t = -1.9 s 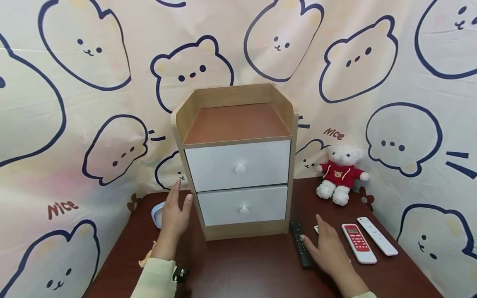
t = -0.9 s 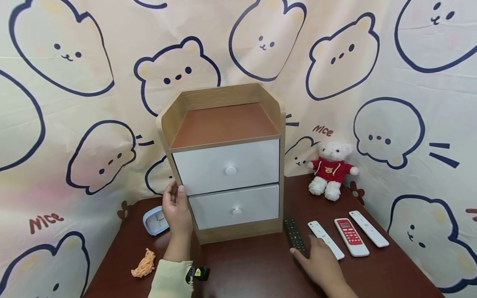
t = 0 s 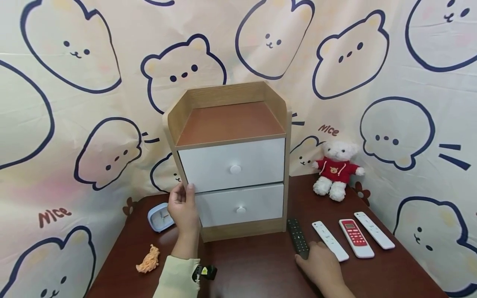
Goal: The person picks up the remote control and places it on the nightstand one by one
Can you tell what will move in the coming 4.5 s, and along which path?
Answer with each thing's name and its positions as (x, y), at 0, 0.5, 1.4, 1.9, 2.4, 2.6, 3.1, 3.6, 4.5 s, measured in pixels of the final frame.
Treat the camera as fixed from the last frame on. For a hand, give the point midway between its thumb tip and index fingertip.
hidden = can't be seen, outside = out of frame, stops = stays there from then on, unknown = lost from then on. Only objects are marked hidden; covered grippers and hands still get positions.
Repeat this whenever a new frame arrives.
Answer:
black remote control: (298, 238) (301, 236) (308, 187) (232, 144) (205, 118) (199, 116) (191, 121) (189, 124) (193, 127)
right hand: (298, 255) (301, 252) (313, 209) (238, 162) (206, 132) (197, 128) (188, 132) (184, 138) (205, 204)

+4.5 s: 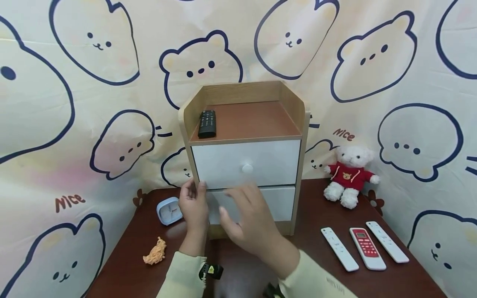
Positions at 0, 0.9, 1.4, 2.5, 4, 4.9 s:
slim white remote control: (340, 249) (340, 249) (336, 246) (333, 226) (222, 115) (223, 118)
right hand: (218, 202) (319, 240) (336, 253) (331, 235) (223, 129) (222, 129)

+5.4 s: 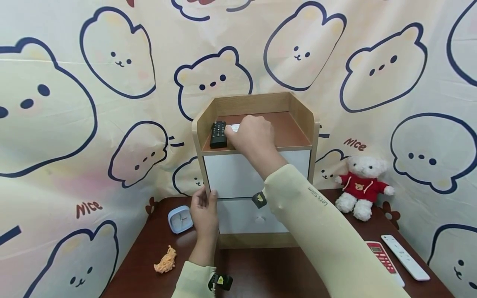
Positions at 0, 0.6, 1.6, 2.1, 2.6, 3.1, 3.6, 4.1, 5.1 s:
red and white remote control: (385, 261) (385, 261) (385, 261) (382, 259) (383, 260) (380, 260) (353, 237) (331, 212) (263, 123)
right hand: (232, 136) (256, 192) (340, 254) (385, 271) (384, 279) (381, 276) (355, 248) (334, 227) (262, 133)

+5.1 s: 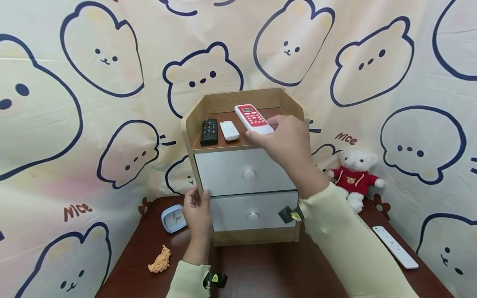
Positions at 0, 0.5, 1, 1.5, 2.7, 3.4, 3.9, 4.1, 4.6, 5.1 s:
long white remote control: (396, 248) (396, 248) (396, 248) (396, 248) (396, 248) (396, 248) (393, 245) (394, 246) (395, 246) (371, 237)
right hand: (252, 130) (248, 130) (248, 131) (248, 132) (283, 241) (348, 251) (399, 262) (404, 265) (405, 266) (378, 253)

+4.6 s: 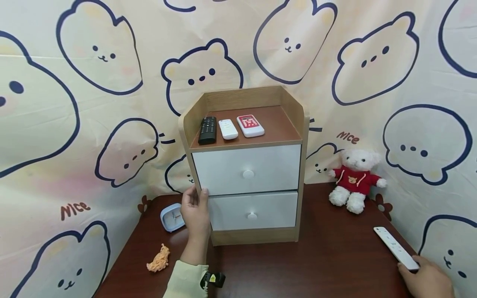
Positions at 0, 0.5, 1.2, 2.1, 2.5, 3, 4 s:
long white remote control: (397, 248) (372, 239) (345, 202) (280, 119) (270, 113) (272, 122) (270, 124)
right hand: (407, 268) (379, 254) (348, 220) (284, 134) (269, 124) (273, 130) (272, 132)

